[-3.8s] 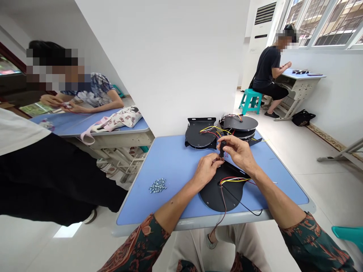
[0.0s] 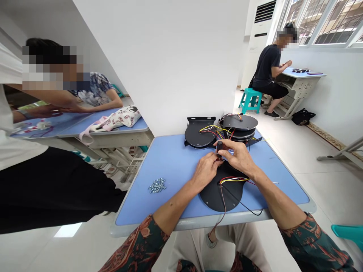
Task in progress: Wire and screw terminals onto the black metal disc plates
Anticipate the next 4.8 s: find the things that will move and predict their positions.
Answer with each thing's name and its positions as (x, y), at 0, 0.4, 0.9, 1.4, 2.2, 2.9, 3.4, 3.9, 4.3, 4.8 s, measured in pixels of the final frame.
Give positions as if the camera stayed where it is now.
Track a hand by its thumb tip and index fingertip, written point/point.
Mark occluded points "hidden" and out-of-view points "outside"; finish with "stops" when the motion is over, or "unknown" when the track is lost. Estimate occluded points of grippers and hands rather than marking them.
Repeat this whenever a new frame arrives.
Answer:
black disc plate with colored wires: (223, 189) (223, 189) (223, 189) (223, 189) (224, 188) (224, 185) (224, 185) (223, 185) (223, 185) (222, 178)
black-handled screwdriver: (220, 147) (220, 147) (221, 147) (219, 147) (229, 143) (231, 138) (231, 138) (233, 136) (228, 141) (238, 135)
left hand: (220, 161)/(223, 162) (220, 160)/(222, 163) (220, 161)/(222, 164) (221, 161)/(221, 164) (220, 162)/(220, 165) (156, 173)/(160, 173) (155, 178)/(159, 180) (203, 186)/(201, 180) (202, 181)/(202, 175) (206, 166)/(209, 161)
right hand: (219, 151)/(215, 149) (217, 150)/(215, 144) (217, 150)/(215, 144) (216, 151)/(215, 146) (228, 141)/(227, 133) (228, 138)/(230, 130) (228, 140)/(228, 131) (231, 137)/(231, 130) (226, 143)/(224, 137) (236, 135)/(235, 128)

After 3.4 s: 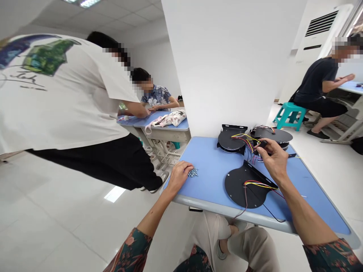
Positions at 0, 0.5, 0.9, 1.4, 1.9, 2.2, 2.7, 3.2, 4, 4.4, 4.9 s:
black-handled screwdriver: (260, 147) (263, 146) (257, 149) (268, 145) (255, 150) (252, 153) (250, 153) stops
left hand: (192, 166)/(193, 169) (227, 184)/(226, 179) (228, 179)/(228, 175) (233, 169)/(235, 165) (238, 167)/(241, 167) (237, 167)/(241, 167) (238, 167)/(242, 167) (238, 167)/(242, 167) (243, 164)/(248, 163) stops
right hand: (257, 148)/(259, 140) (260, 146)/(262, 140) (254, 151)/(253, 145) (266, 144)/(266, 139) (252, 150)/(253, 147) (250, 151)/(250, 149) (249, 152)/(249, 149) (249, 153)/(246, 149) stops

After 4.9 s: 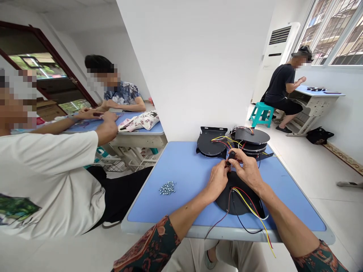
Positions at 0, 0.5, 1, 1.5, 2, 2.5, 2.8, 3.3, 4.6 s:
right hand: (230, 159)/(227, 153) (228, 158)/(229, 155) (230, 159)/(229, 159) (228, 158)/(229, 156) (229, 160)/(226, 160) (228, 159)/(228, 160) (230, 160)/(227, 160) (228, 161)/(226, 158) (230, 161)/(228, 162)

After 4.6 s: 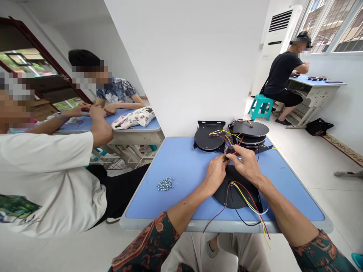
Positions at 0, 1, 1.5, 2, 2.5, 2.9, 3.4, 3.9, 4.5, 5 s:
right hand: (228, 154)/(226, 155) (225, 155)/(226, 159) (227, 154)/(226, 156) (230, 152)/(227, 150) (227, 151)/(227, 147) (230, 153)/(225, 149) (231, 153)/(226, 148) (228, 152)/(226, 149) (228, 153)/(226, 147) (229, 153)/(226, 145)

